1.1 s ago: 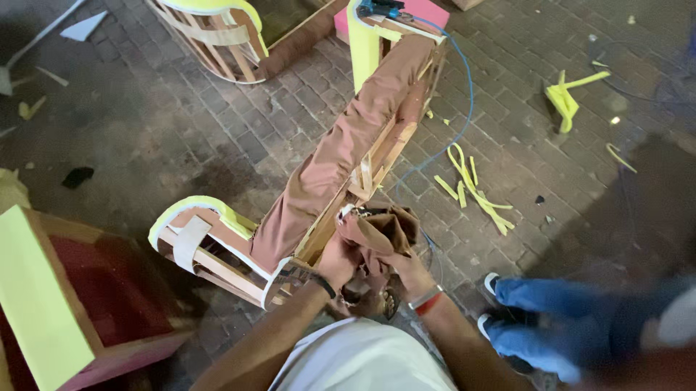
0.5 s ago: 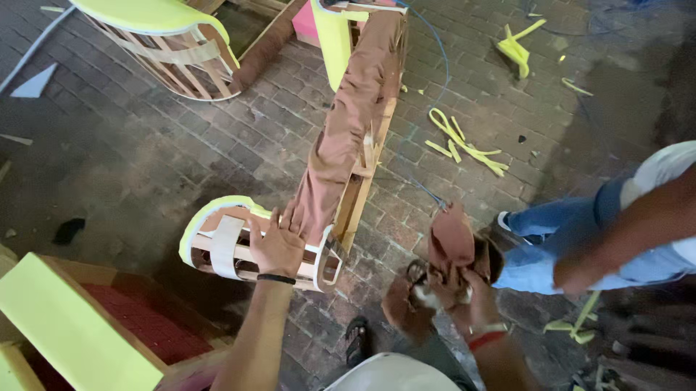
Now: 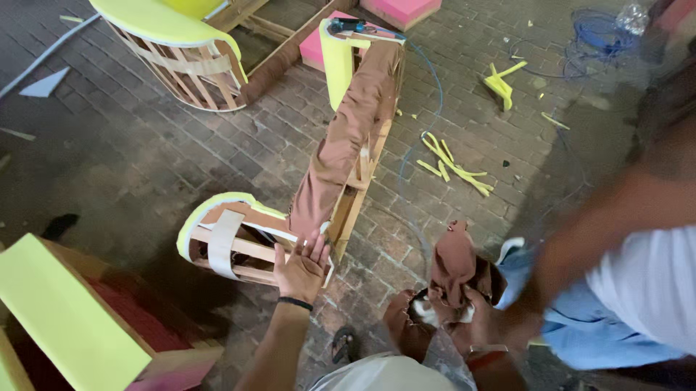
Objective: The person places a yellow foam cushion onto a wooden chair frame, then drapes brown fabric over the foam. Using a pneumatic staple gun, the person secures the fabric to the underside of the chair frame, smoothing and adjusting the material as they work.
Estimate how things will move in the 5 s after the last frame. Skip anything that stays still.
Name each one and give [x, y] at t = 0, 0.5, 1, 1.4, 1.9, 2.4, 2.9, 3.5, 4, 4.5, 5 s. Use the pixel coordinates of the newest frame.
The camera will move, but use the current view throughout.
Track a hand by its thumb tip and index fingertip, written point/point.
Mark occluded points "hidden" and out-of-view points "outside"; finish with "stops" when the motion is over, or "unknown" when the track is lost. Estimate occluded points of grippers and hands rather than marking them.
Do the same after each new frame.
gathered brown fabric piece with pale backing: [448, 289] [462, 309] [453, 307] [447, 306] [427, 296] [422, 299] [399, 299] [391, 264] [380, 230] [371, 215] [375, 218]
left hand: [274, 244]/[303, 235] [267, 274]/[304, 258] [234, 289]/[268, 268] [243, 295]/[275, 274] [248, 272]/[271, 264] [259, 267]/[278, 262] [255, 284]/[269, 284] [270, 268]/[276, 273] [266, 249]/[269, 252] [256, 219]/[259, 223] [269, 212]/[270, 216]
right hand: [468, 289]/[456, 286] [490, 304]/[472, 297] [486, 306]/[478, 315] [477, 306]/[467, 307] [454, 292]/[443, 291] [452, 301]/[439, 306] [430, 299]/[418, 305] [418, 256]/[409, 267] [403, 218]/[390, 224] [397, 209]/[386, 217] [401, 219]/[388, 226]

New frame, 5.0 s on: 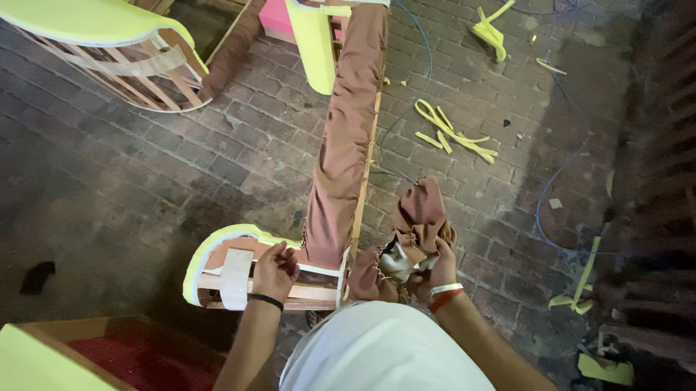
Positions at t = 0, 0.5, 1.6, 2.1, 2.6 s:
gathered brown fabric piece with pale backing: [408, 239] [408, 236] [409, 219] [368, 241] [369, 259]
left hand: [281, 244]/[283, 248] [287, 254]/[290, 258] [351, 233]/[350, 232] [330, 225]/[330, 223] [345, 219]/[342, 218]
right hand: [437, 237]/[425, 246] [438, 233]/[426, 244] [435, 207]/[400, 196] [429, 231]/[420, 231] [384, 221]/[378, 217]

